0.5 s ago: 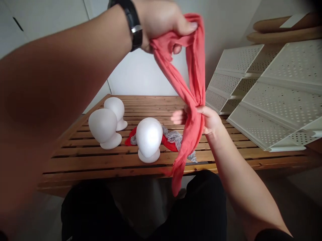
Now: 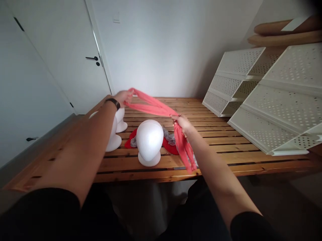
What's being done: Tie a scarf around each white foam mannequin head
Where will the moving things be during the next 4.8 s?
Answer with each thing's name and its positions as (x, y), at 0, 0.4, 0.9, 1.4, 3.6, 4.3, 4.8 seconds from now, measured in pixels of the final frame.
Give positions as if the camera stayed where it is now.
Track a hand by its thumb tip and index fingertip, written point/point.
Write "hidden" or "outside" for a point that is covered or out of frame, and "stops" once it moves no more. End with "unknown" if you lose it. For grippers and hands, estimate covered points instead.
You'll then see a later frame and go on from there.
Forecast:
white foam mannequin head: (150, 141) (150, 141) (150, 141) (150, 141) (150, 141) (138, 141) (140, 142)
coral pink scarf: (166, 112) (169, 157) (170, 167) (144, 171) (146, 165) (146, 166) (157, 163)
left hand: (137, 85)/(134, 90) (130, 137)/(130, 145) (143, 165)/(145, 163) (148, 170)/(151, 168) (137, 161)/(136, 161) (146, 170)/(145, 172) unknown
right hand: (168, 116)/(174, 119) (158, 147)/(161, 146) (157, 157)/(156, 156) (148, 172)/(149, 169) (157, 170)/(157, 169) (138, 154)/(150, 127) (135, 150)/(149, 130)

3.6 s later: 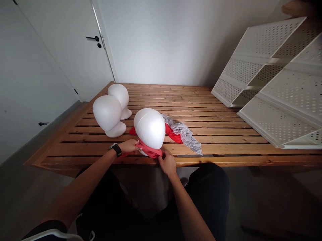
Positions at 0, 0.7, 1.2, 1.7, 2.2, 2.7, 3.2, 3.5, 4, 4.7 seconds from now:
white foam mannequin head: (150, 130) (142, 127) (145, 127) (180, 99) (222, 75) (205, 99) stops
white foam mannequin head: (108, 115) (108, 115) (108, 115) (108, 115) (108, 115) (108, 115) (108, 115) (108, 115) (108, 114) (143, 123)
coral pink scarf: (150, 151) (150, 152) (162, 149) (178, 145) (223, 107) (207, 118) stops
left hand: (141, 147)/(141, 146) (150, 155)/(149, 157) unknown
right hand: (160, 155)/(160, 155) (143, 139)/(155, 113) (139, 136)/(154, 117) (170, 113)/(197, 90) (214, 88)/(236, 69) (202, 100)/(216, 90) (207, 104)/(223, 95) (201, 133)/(207, 129) (198, 141)/(202, 140) (196, 140)/(198, 138)

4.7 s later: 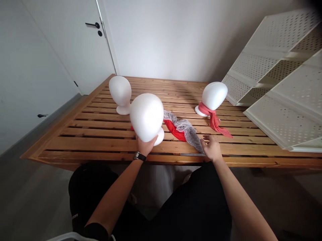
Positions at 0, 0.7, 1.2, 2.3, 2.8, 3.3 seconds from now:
white foam mannequin head: (147, 118) (164, 124) stops
gray patterned scarf: (185, 128) (185, 128) (185, 126) (173, 105) (189, 135) (182, 143)
left hand: (157, 136)/(145, 128) (143, 134)/(145, 128) (150, 84)/(149, 89) (155, 87)/(149, 90) (147, 140)/(147, 144) (156, 147)/(159, 144)
right hand: (201, 139)/(203, 137) (201, 141)/(202, 138) (202, 139)/(202, 139) (178, 113)/(181, 115) (167, 140)/(167, 135) (159, 147)/(163, 141)

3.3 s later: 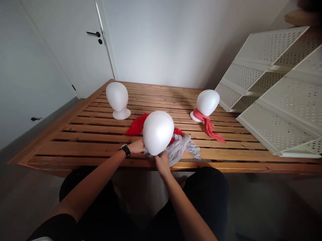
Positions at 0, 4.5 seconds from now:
gray patterned scarf: (177, 149) (160, 181)
left hand: (151, 152)/(154, 150) (164, 208)/(162, 208)

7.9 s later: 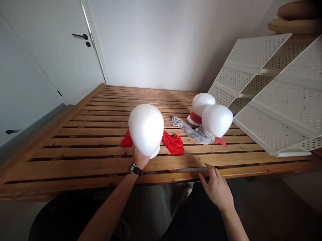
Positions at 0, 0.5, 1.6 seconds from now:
white foam mannequin head: (146, 130) (151, 138) (152, 139)
bright red scarf: (170, 142) (170, 142) (148, 95)
left hand: (154, 148)/(144, 137) (151, 160)/(136, 143) (156, 52)/(155, 61)

